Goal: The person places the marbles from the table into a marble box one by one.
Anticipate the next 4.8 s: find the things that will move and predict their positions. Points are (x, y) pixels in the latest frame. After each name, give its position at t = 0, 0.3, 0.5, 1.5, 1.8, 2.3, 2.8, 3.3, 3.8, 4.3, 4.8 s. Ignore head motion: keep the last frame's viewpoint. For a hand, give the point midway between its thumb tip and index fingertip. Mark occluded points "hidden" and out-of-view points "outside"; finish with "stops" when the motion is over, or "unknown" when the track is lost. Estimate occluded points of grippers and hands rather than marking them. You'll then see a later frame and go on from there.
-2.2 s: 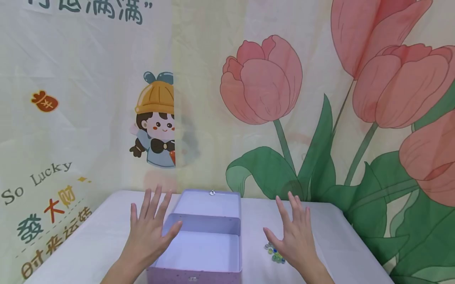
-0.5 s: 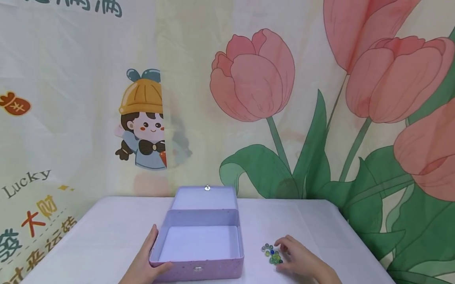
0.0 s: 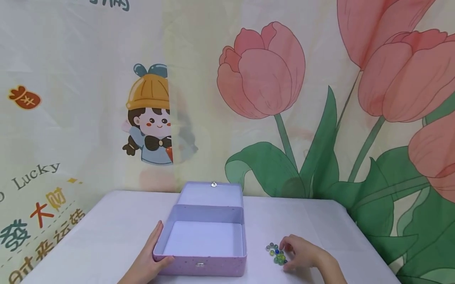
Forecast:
dark blue glass marble: (285, 261) (286, 260) (287, 260) (284, 245) (282, 239) (281, 234) (278, 232) (277, 230) (274, 228) (269, 226) (264, 225)
right hand: (269, 256) (270, 256) (272, 258) (271, 245) (270, 239) (267, 234) (265, 231) (264, 229) (261, 228) (255, 226) (250, 225)

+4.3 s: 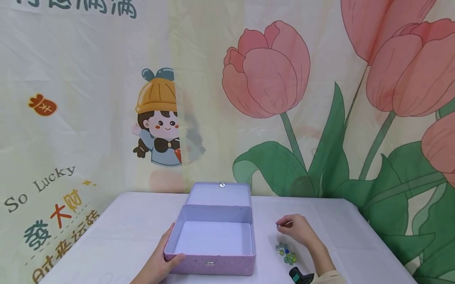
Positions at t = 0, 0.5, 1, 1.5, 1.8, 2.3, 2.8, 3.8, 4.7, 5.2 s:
dark blue glass marble: (278, 226) (273, 225) (270, 225) (267, 226) (264, 227) (257, 230) (244, 230) (207, 238) (203, 240) (192, 240)
right hand: (264, 225) (259, 224) (255, 224) (252, 225) (249, 225) (244, 227) (232, 227) (201, 236) (196, 234) (233, 222)

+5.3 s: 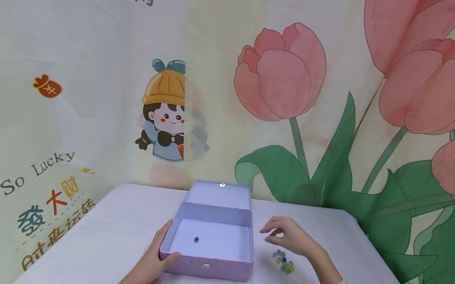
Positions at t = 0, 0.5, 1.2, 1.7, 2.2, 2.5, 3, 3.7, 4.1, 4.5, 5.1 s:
pale green glass marble: (290, 263) (290, 263) (291, 261) (290, 258) (289, 258) (290, 258) (283, 245) (235, 223) (216, 227) (209, 234) (205, 238)
right hand: (250, 234) (276, 254) (277, 258) (278, 256) (278, 257) (278, 257) (269, 243) (223, 222) (206, 226) (201, 233) (197, 238)

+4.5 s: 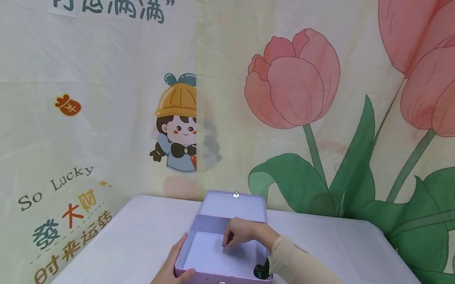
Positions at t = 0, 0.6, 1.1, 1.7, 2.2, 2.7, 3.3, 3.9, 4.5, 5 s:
pale green glass marble: (224, 248) (220, 253) (212, 262) (212, 262) (212, 262) hidden hidden hidden hidden hidden
yellow-green glass marble: outside outside outside outside outside (314, 283) (315, 281) (319, 277) (314, 260) (306, 246)
right hand: (215, 245) (211, 251) (217, 239) (276, 252) (298, 274) (298, 278) (299, 277) (304, 274) (299, 257) (292, 243)

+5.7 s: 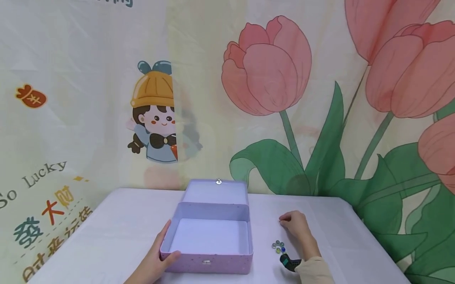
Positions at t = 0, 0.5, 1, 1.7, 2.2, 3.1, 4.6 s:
yellow-green glass marble: (280, 220) (271, 213) (261, 213) (245, 221) (234, 227) (206, 224) (210, 232)
right hand: (267, 219) (259, 212) (249, 212) (234, 219) (224, 225) (202, 226) (207, 233)

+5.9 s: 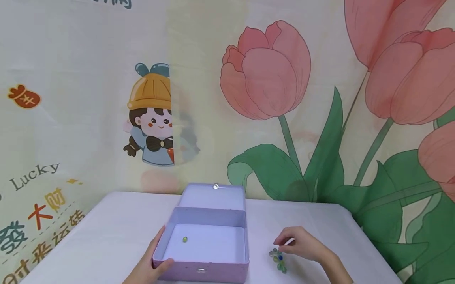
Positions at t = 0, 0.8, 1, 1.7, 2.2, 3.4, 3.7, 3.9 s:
green glass marble: (284, 270) (285, 269) (285, 269) (293, 263) (289, 257) (284, 253) stops
right hand: (263, 246) (271, 265) (272, 265) (280, 260) (275, 256) (272, 252) stops

